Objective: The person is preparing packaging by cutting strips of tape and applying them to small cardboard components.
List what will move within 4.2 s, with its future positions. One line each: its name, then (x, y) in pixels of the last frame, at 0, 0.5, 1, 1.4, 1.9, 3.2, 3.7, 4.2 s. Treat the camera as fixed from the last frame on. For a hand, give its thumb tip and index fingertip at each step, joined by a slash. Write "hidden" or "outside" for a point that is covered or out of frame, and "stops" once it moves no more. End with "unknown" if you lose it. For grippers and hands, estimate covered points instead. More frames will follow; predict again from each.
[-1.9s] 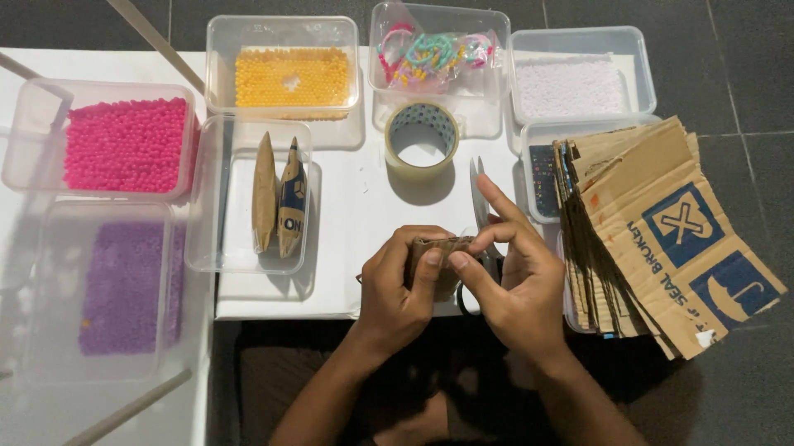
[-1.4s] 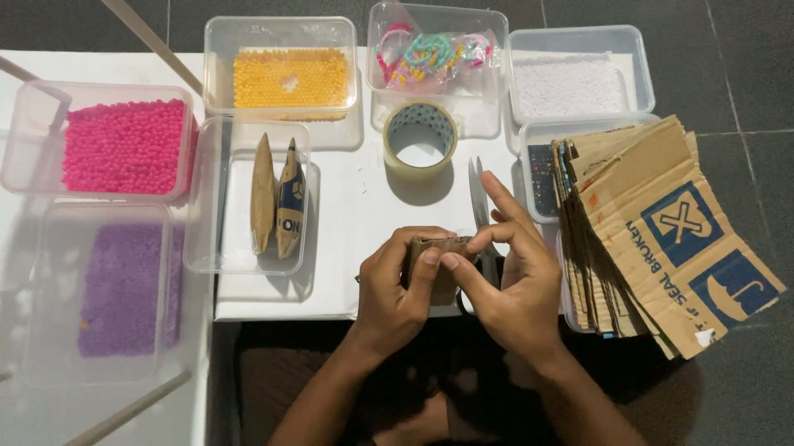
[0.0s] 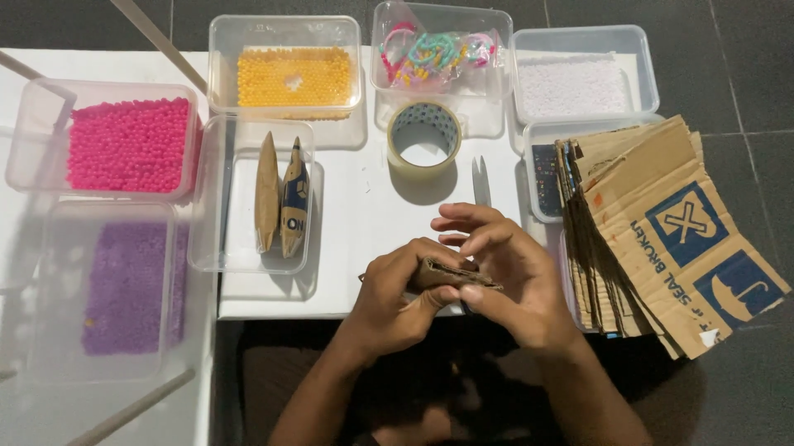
small folded brown cardboard sleeve: (454, 275) (438, 270) (447, 287) (454, 296) (444, 274) (405, 257) (401, 268) (401, 268)
roll of clear packing tape: (424, 140) (424, 140) (424, 140) (424, 140) (424, 140) (434, 162) (460, 184) (449, 205)
left hand: (465, 295)/(457, 270) (460, 282)/(453, 267) (462, 303)/(446, 273) (462, 309)/(442, 272) (452, 287)/(436, 264) (417, 222)/(388, 194) (404, 215)/(390, 182) (405, 217)/(402, 203)
right hand: (468, 299)/(462, 264) (471, 269)/(477, 265) (462, 272)/(465, 276) (458, 284)/(454, 250) (442, 258)/(439, 234) (456, 213)/(445, 196) (482, 221)/(460, 208) (479, 239)/(452, 231)

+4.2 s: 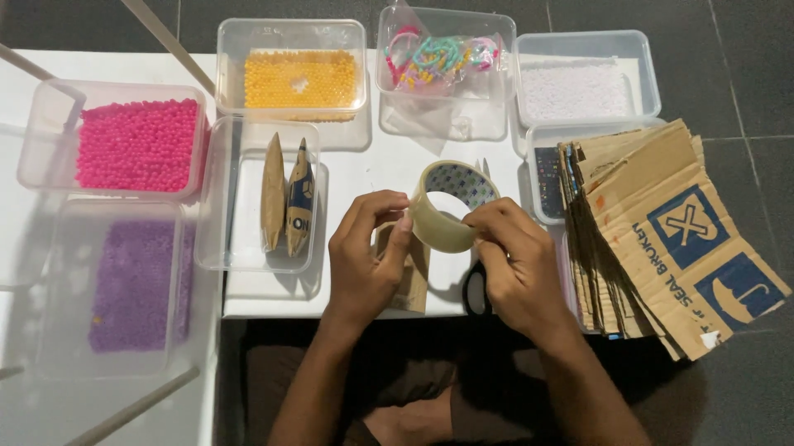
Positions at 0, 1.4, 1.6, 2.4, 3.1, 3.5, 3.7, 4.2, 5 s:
roll of clear packing tape: (453, 206) (455, 218) (456, 219) (455, 216) (446, 198) (419, 183) (417, 183) (420, 181) (422, 176)
black-handled scissors: (481, 263) (481, 263) (481, 263) (481, 263) (481, 263) (488, 246) (488, 247) (490, 243) (444, 315)
left hand: (410, 218)/(407, 205) (395, 223)/(400, 236) (394, 222)/(400, 235) (388, 222)/(398, 234) (374, 215)/(381, 223) (370, 213)/(379, 214) (370, 212)/(380, 214) (371, 210)/(381, 212) (362, 206)/(375, 196)
right hand: (482, 240)/(455, 232) (458, 229)/(478, 177) (466, 225)/(476, 177) (493, 204)/(467, 179) (509, 201)/(498, 165) (484, 282)/(492, 229) (482, 290)/(489, 228) (485, 277)/(503, 205) (459, 393)/(441, 328)

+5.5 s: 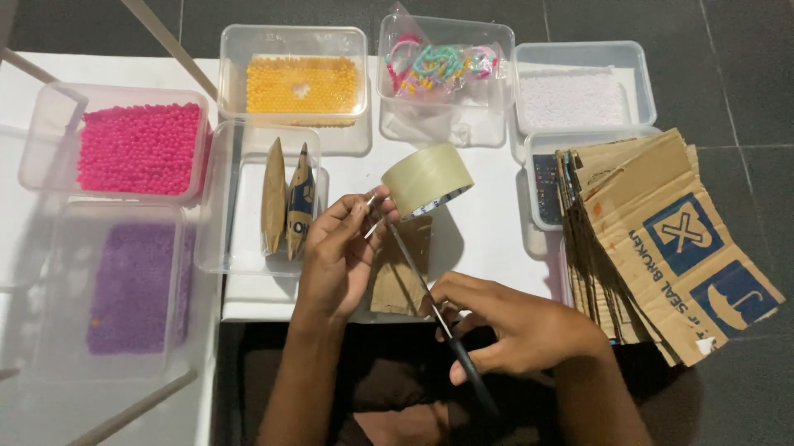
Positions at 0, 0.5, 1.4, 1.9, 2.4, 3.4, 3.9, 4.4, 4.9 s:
roll of clear packing tape: (427, 181) (442, 188) (452, 190) (452, 191) (455, 193) (466, 199) (475, 198) (469, 198) (482, 194)
black-handled scissors: (433, 305) (432, 293) (436, 273) (435, 273) (440, 271) (443, 267) (444, 270) (451, 265) (462, 247)
left hand: (360, 209)/(371, 204) (375, 215)/(383, 214) (389, 206)/(397, 210) (389, 202)/(397, 208) (384, 204)/(390, 212) (389, 209)/(395, 215) (395, 213)/(400, 220) (387, 218)/(396, 227) (388, 222)/(391, 229)
right hand: (455, 382)/(428, 311) (453, 373)/(418, 306) (447, 323)/(426, 295) (447, 325)/(428, 296) (453, 322)/(435, 297) (444, 322)/(429, 281) (438, 326)/(431, 282) (439, 301)/(448, 268) (450, 285)/(480, 258)

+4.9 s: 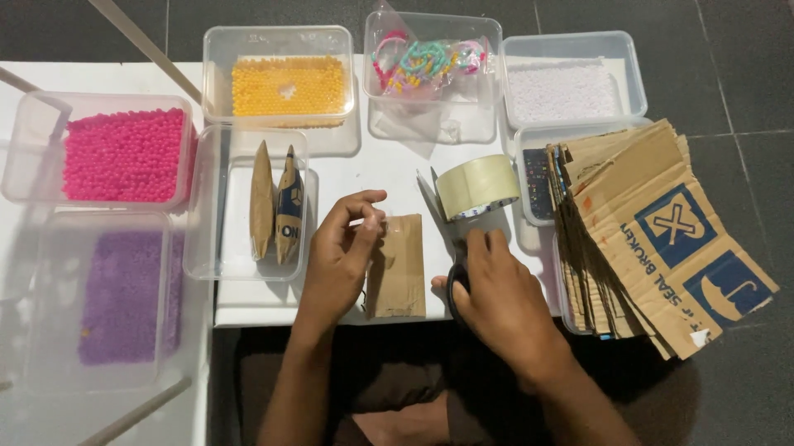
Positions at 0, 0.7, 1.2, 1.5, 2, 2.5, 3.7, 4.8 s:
small folded brown cardboard sleeve: (396, 266) (396, 266) (396, 266) (396, 266) (404, 276) (418, 262) (390, 267) (394, 269)
left hand: (377, 221)/(380, 228) (412, 242)/(413, 243) (416, 247)/(417, 247) (388, 223)/(397, 228) (413, 247)/(374, 207) (421, 256)/(421, 223) (420, 274)/(409, 243) (423, 285)/(419, 249)
right hand: (443, 283)/(472, 255) (430, 255)/(428, 229) (436, 241)/(436, 246) (453, 231)/(453, 237) (458, 233)/(457, 238) (490, 200)/(488, 209) (459, 232)/(462, 251) (461, 250)/(467, 268)

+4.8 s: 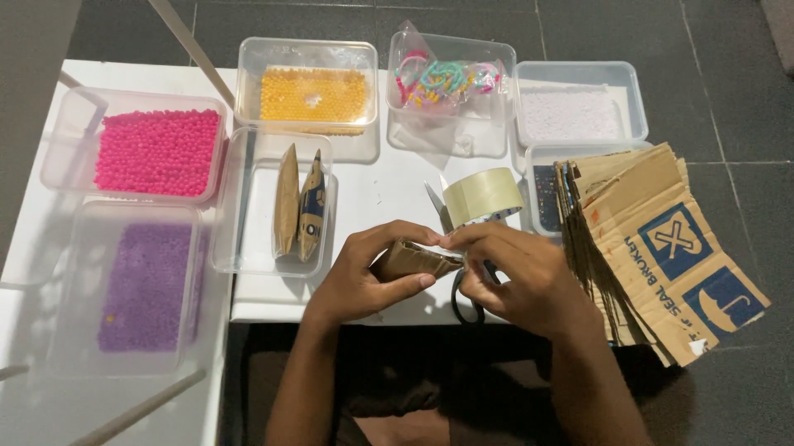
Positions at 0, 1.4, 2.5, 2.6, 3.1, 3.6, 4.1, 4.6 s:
small folded brown cardboard sleeve: (416, 260) (413, 262) (405, 268) (404, 269) (399, 275) (382, 271) (395, 272) (402, 271)
left hand: (435, 283)/(433, 249) (431, 279)/(436, 248) (418, 278)/(424, 249) (420, 276)/(426, 248) (417, 274)/(422, 244) (396, 264)/(402, 231) (419, 280)/(421, 244) (413, 269)/(419, 238)
right hand: (471, 252)/(476, 267) (464, 264)/(462, 265) (442, 249)/(447, 250) (446, 247)/(446, 253) (452, 244)/(435, 249) (441, 260)/(411, 246) (464, 240)/(456, 234) (423, 265)/(435, 240)

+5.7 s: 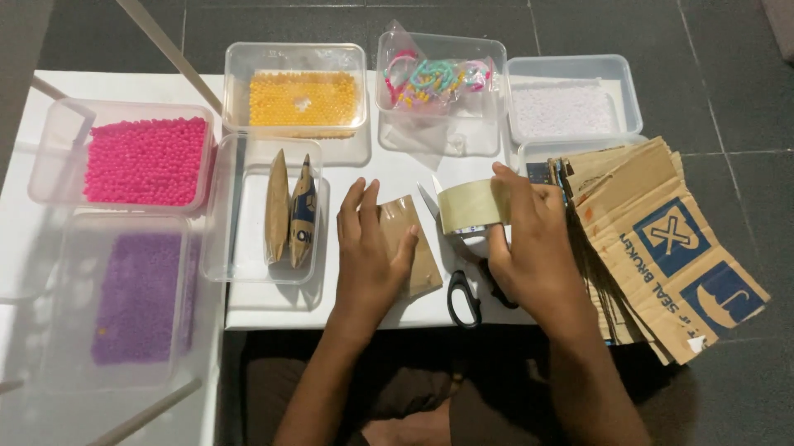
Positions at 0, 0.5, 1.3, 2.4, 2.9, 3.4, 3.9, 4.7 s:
roll of clear packing tape: (474, 206) (463, 210) (451, 221) (431, 183) (430, 173) (435, 183) (449, 196) (448, 186)
black-handled scissors: (462, 253) (462, 253) (462, 253) (457, 259) (465, 245) (500, 223) (447, 256) (441, 297)
left hand: (413, 229)/(375, 181) (423, 230)/(409, 212) (407, 236)/(412, 238) (397, 213)/(405, 213) (395, 199)/(397, 205) (392, 200)/(394, 210) (400, 206)/(406, 214) (387, 206)/(395, 209)
right hand: (505, 229)/(495, 179) (472, 238)/(459, 205) (476, 248)/(460, 211) (467, 296)/(473, 259) (482, 281)/(470, 229) (494, 269)/(515, 195) (447, 313)/(447, 258) (468, 376)/(442, 318)

